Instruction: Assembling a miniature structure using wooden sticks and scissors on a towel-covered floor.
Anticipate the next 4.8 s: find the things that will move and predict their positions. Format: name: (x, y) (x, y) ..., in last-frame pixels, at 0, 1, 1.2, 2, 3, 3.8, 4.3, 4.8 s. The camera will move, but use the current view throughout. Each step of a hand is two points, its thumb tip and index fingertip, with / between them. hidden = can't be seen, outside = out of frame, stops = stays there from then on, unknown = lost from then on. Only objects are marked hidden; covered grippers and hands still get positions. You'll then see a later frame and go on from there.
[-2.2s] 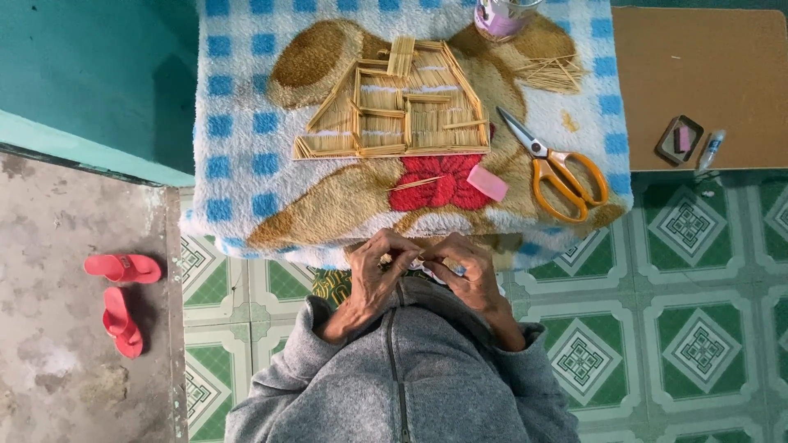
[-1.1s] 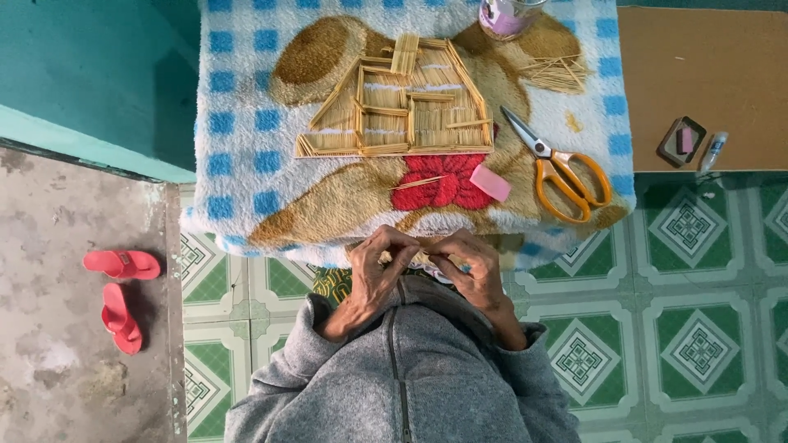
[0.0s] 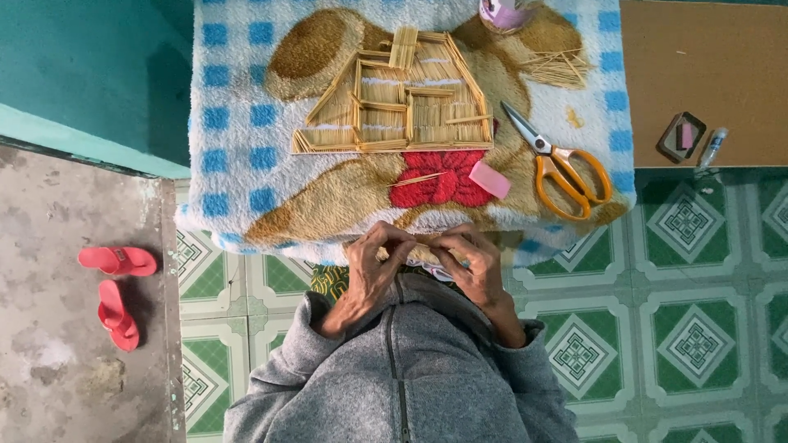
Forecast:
orange-handled scissors: (557, 160) (557, 160) (557, 160) (557, 160) (557, 160) (557, 160) (561, 169) (482, 256)
thin wooden stick: (416, 240) (409, 183) (407, 183) (420, 184) stops
thin wooden stick: hidden hidden hidden hidden (580, 71) (454, 226) (441, 230) (431, 235)
left hand: (414, 242)/(412, 243) (386, 188)/(386, 184) (386, 186)/(386, 184) (386, 181)/(385, 180) (384, 183)/(386, 179) (465, 233)/(464, 230) (449, 237)/(453, 230) (434, 246)/(440, 236)
right hand: (435, 243)/(430, 237) (432, 180)/(427, 183) (431, 178)/(425, 181) (547, 130)/(547, 131) (598, 79)/(590, 84) (463, 235)/(465, 227) (569, 203)/(584, 178) (479, 282)/(503, 241)

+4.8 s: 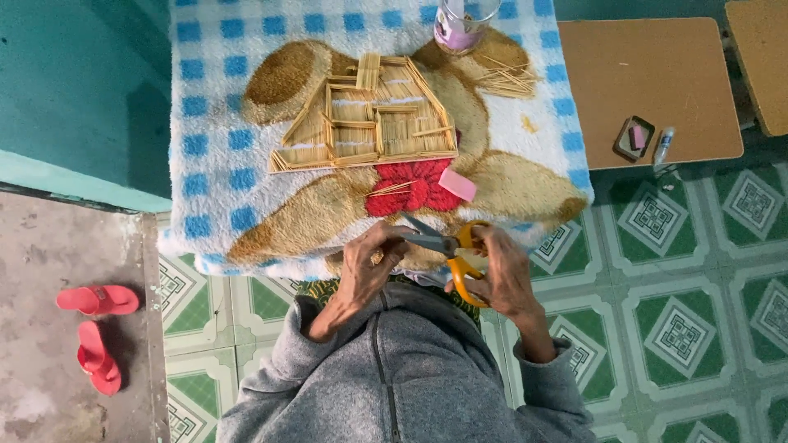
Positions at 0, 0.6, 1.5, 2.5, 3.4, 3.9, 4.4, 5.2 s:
orange-handled scissors: (453, 252) (432, 273) (470, 255) (457, 249) (438, 248) (435, 251) (454, 242) (497, 169)
thin wooden stick: (404, 236) (389, 240) (396, 188) stops
left hand: (406, 244)/(410, 234) (392, 251)/(398, 250) (385, 191)/(388, 191) (388, 190)/(394, 183) (394, 224)/(397, 221) (389, 227)/(394, 226) (384, 208)/(390, 209) (329, 198)/(330, 191)
right hand: (452, 276)/(470, 236) (430, 292)/(448, 274) (454, 275)/(471, 255) (439, 281)/(464, 247) (432, 268)/(447, 245) (451, 263)/(445, 248) (439, 269)/(455, 245) (491, 189)/(508, 178)

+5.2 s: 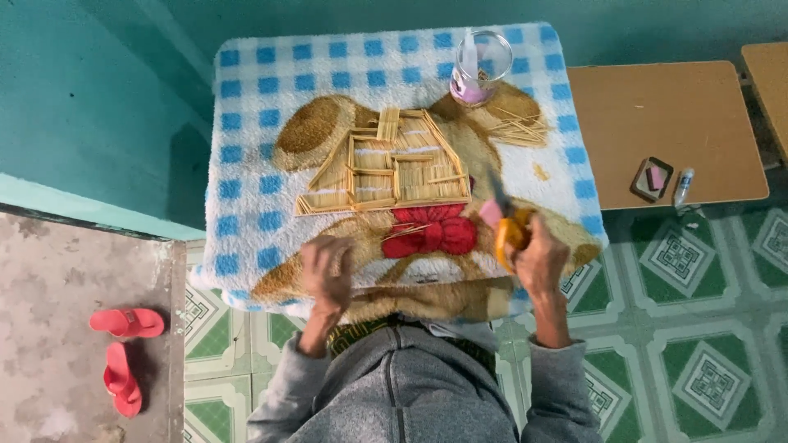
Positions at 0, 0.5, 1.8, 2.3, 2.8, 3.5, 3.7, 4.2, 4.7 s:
orange-handled scissors: (507, 219) (532, 206) (506, 233) (535, 228) (491, 203) (480, 182) (477, 184) (482, 196) (482, 198)
pink rectangular block: (490, 214) (511, 187) (521, 200) stops
left hand: (347, 246)/(349, 240) (391, 243)/(386, 226) (425, 247)/(423, 240) (456, 234)/(457, 231) (296, 221)/(291, 218) (278, 208)/(273, 188) (279, 210)/(274, 190) (278, 214)/(274, 194) (280, 221)/(275, 202)
right hand: (502, 238)/(519, 228) (529, 224)/(549, 218) (484, 252)/(506, 239) (510, 247)/(529, 233) (478, 226)/(494, 209) (463, 206)/(474, 195) (462, 211)/(474, 198) (468, 222)/(478, 205) (470, 223)/(480, 209)

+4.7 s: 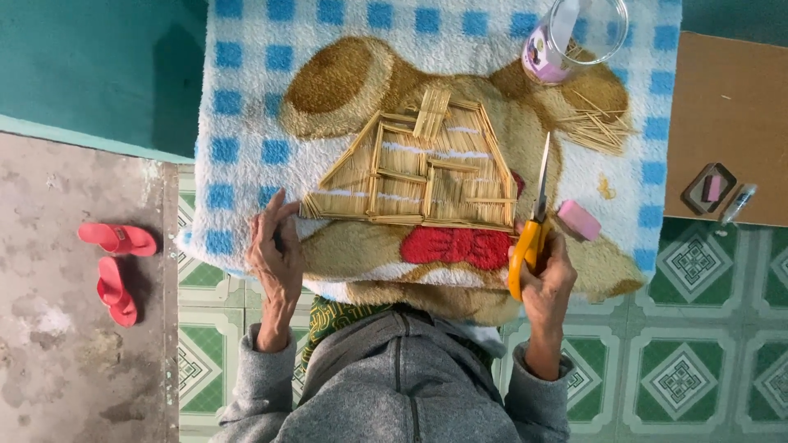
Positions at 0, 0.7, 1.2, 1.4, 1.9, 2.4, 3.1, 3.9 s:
orange-handled scissors: (536, 221) (567, 245) (617, 235) (603, 228) (625, 232) (661, 267) (537, 345) (526, 358)
pink rectangular block: (579, 220) (579, 220) (579, 220) (575, 215) (599, 217) (607, 226) stops
thin wooden stick: hidden hidden hidden hidden hidden (569, 253) (500, 322) (509, 335)
left hand: (288, 219)/(283, 193) (441, 275)/(445, 271) (520, 243)/(536, 235) (525, 239)/(536, 237) (536, 259)/(546, 256) (566, 253)/(572, 252) (498, 331)/(509, 327) (498, 339)/(503, 341)
right hand: (514, 249)/(530, 234) (552, 259)/(579, 249) (616, 257)/(634, 247) (604, 255)/(624, 240) (612, 243)/(638, 246) (615, 268)/(651, 276) (527, 360)/(558, 347) (504, 370)/(532, 367)

